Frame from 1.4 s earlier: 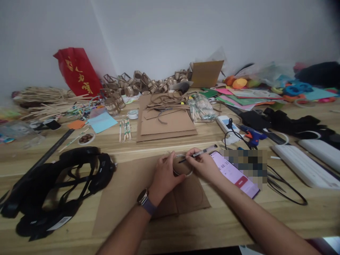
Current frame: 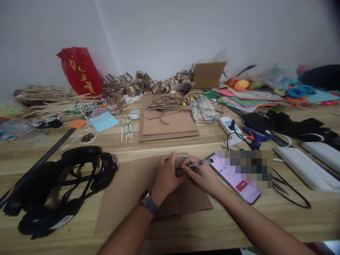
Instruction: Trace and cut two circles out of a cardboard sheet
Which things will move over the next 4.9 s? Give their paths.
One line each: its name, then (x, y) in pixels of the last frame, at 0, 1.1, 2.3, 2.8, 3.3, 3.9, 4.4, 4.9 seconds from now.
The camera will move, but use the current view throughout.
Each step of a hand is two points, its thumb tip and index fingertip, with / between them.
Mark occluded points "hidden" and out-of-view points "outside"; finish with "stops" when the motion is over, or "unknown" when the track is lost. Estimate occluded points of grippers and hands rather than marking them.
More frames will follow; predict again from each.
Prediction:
pen: (195, 164) (181, 143) (194, 147) (186, 146) (194, 151) (195, 158) (192, 159) (190, 146)
right hand: (184, 165)/(184, 168) (182, 154)/(185, 157) (187, 152)/(187, 157) (185, 158)/(187, 162) (183, 156)/(185, 159) (189, 161)/(191, 163) (182, 160)/(178, 162) (187, 154)/(190, 159)

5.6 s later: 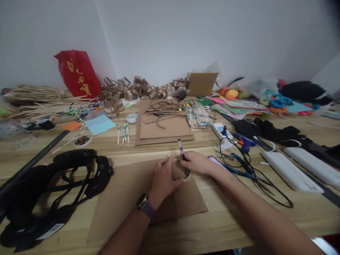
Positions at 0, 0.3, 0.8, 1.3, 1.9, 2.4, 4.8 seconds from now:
thin tape ring: (181, 170) (181, 170) (181, 171) (181, 170) (179, 168) (204, 134) hidden
pen: (182, 154) (182, 151) (186, 157) (201, 157) (198, 184) (213, 153) hidden
left hand: (181, 180)/(175, 157) (181, 180)/(176, 157) (181, 180)/(174, 158) (181, 181)/(174, 157) (176, 171)/(170, 156) (167, 163)/(161, 154) unknown
right hand: (180, 162)/(183, 167) (177, 157)/(177, 160) (176, 161)/(177, 165) (188, 161)/(186, 166) (189, 175)/(187, 183) (214, 149)/(206, 147) (155, 91)/(156, 92)

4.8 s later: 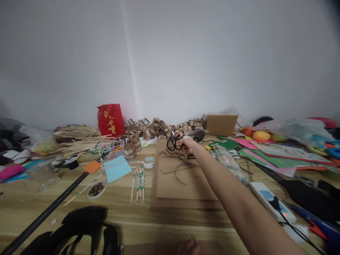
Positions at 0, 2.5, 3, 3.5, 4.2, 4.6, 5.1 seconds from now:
brown cardboard sheet: (157, 250) outside outside outside (174, 196) (163, 198) (149, 200)
black scissors: (174, 141) outside outside outside (250, 250) outside outside
black headset: (74, 234) outside outside outside outside stops
right hand: (172, 140)/(173, 139) outside/(267, 248) outside outside/(254, 250) (247, 237)/(229, 222) outside outside

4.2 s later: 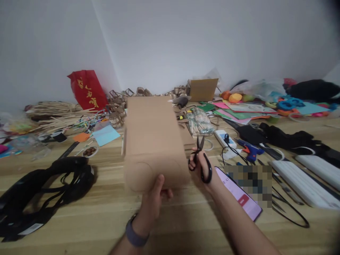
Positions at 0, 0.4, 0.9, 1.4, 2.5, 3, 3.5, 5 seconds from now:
brown cardboard sheet: (154, 142) (145, 144) (135, 147) (132, 146) (139, 146) (141, 145) (143, 145) (159, 150)
black scissors: (200, 159) (179, 180) (181, 181) (178, 179) (176, 186) (179, 182) (182, 184) hidden
right hand: (198, 151)/(191, 149) (181, 176)/(168, 179) (178, 175)/(167, 178) (177, 173)/(170, 182) (167, 174)/(167, 187) (177, 174)/(169, 182) (181, 175)/(174, 184) unknown

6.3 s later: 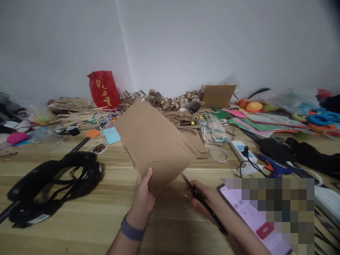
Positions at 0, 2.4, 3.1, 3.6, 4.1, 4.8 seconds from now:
brown cardboard sheet: (153, 143) hidden (160, 149) (163, 148) (162, 148) (161, 152)
black scissors: (201, 200) (198, 200) (199, 201) (200, 204) (200, 205) (197, 206)
right hand: (186, 199)/(186, 193) (184, 199)/(189, 204) (181, 203)/(192, 207) (180, 202)/(195, 212) (180, 200)/(199, 216) (185, 200)/(189, 217)

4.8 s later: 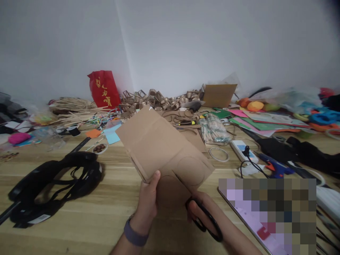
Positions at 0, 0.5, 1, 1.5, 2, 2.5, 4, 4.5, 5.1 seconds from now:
brown cardboard sheet: (161, 152) (170, 154) (169, 161) (123, 162) (124, 162) (126, 170) (126, 179) (132, 179) (137, 173)
black scissors: (198, 207) (202, 203) (206, 203) (205, 189) (208, 187) (193, 205) (195, 201) stops
left hand: (161, 169)/(159, 166) (169, 175)/(167, 169) (162, 176)/(159, 175) (162, 173)/(168, 199) (156, 170)/(166, 187) (160, 177)/(172, 192) (173, 188)/(169, 184) (171, 188)/(172, 187) (169, 185)/(177, 201)
right hand: (185, 201)/(190, 218) (196, 196)/(199, 217) (199, 195)/(199, 217) (190, 182)/(189, 183) (200, 177)/(195, 177) (185, 202)/(180, 203) (188, 195)/(185, 202) (189, 199)/(183, 202) (192, 198)/(186, 205)

